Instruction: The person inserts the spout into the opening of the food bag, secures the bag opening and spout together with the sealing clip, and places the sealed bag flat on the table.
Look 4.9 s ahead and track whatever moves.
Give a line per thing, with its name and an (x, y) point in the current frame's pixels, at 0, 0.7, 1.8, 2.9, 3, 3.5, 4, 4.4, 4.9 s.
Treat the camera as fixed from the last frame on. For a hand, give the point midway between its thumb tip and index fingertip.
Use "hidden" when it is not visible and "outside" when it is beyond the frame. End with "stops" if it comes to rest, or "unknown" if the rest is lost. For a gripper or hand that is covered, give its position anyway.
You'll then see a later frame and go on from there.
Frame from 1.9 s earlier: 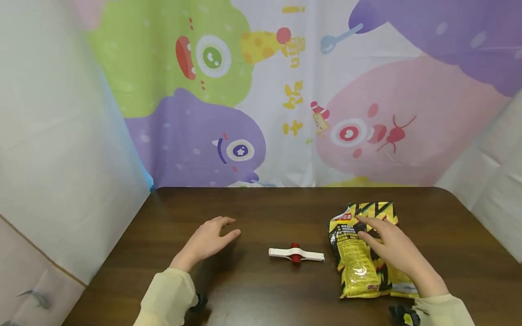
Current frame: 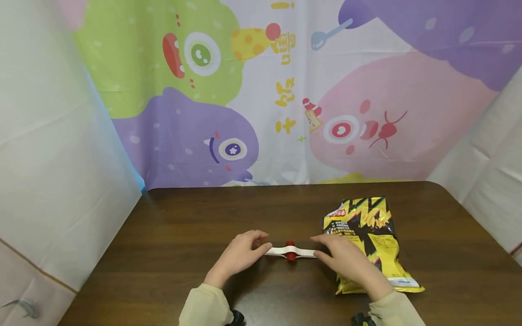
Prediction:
red plastic spout: (291, 251) (291, 251) (291, 253) (290, 242) (290, 240) (290, 233) (287, 228) stops
white sealing clip: (292, 251) (291, 251) (291, 253) (290, 250) (290, 248) (290, 241) (288, 236) stops
left hand: (268, 236) (278, 241) (283, 246) (280, 242) (280, 241) (279, 234) (277, 228) (277, 225) (277, 230)
right hand: (306, 242) (300, 250) (302, 252) (298, 243) (298, 242) (298, 235) (300, 230) stops

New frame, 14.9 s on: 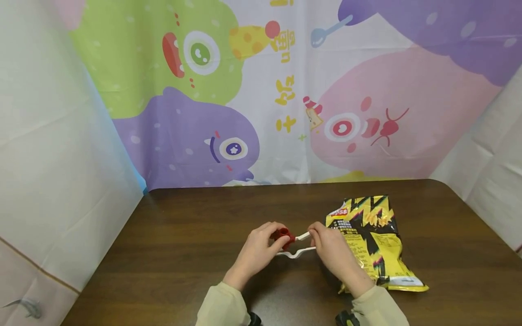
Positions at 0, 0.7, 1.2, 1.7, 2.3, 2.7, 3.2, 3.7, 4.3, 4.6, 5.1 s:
white sealing clip: (294, 249) (284, 259) (279, 267) stops
right hand: (303, 229) (297, 243) (293, 256) (295, 260) (307, 239) (319, 230) (333, 221) (353, 213) (372, 212) (373, 218) (380, 222)

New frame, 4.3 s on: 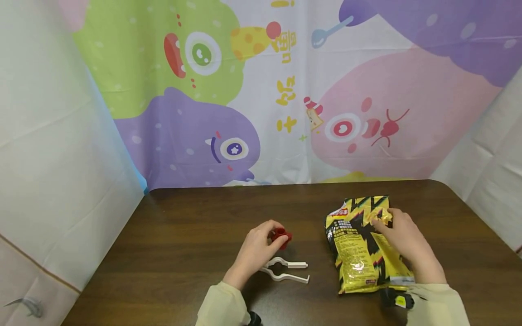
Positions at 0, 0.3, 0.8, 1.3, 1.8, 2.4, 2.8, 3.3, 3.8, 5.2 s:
red plastic spout: (282, 235) (283, 235) (281, 235) (281, 235) (282, 235) (282, 233) (288, 230) (297, 223) (306, 221) (321, 198)
yellow and black snack bag: (368, 244) (368, 244) (368, 244) (366, 243) (362, 241) (357, 241) stops
left hand: (282, 230) (282, 231) (281, 231) (281, 231) (281, 230) (282, 227) (288, 226) (296, 218) (305, 215) (315, 189)
right hand: (372, 212) (374, 218) (380, 222) (381, 221) (375, 220) (369, 223) (368, 218) stops

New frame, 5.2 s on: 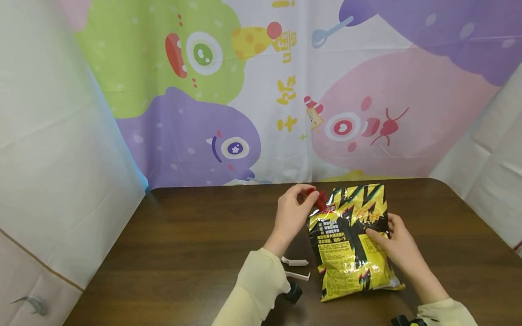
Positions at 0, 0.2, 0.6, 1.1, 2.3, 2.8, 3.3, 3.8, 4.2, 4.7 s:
red plastic spout: (318, 198) (319, 197) (319, 197) (323, 202) (323, 205) (327, 207) (329, 207) stops
left hand: (312, 189) (313, 188) (315, 192) (318, 197) (319, 200) (322, 201) (324, 202) (324, 203) stops
right hand: (367, 217) (367, 217) (366, 216) (368, 216) (374, 218) (372, 209) (373, 201) (372, 198) (378, 192) (351, 196)

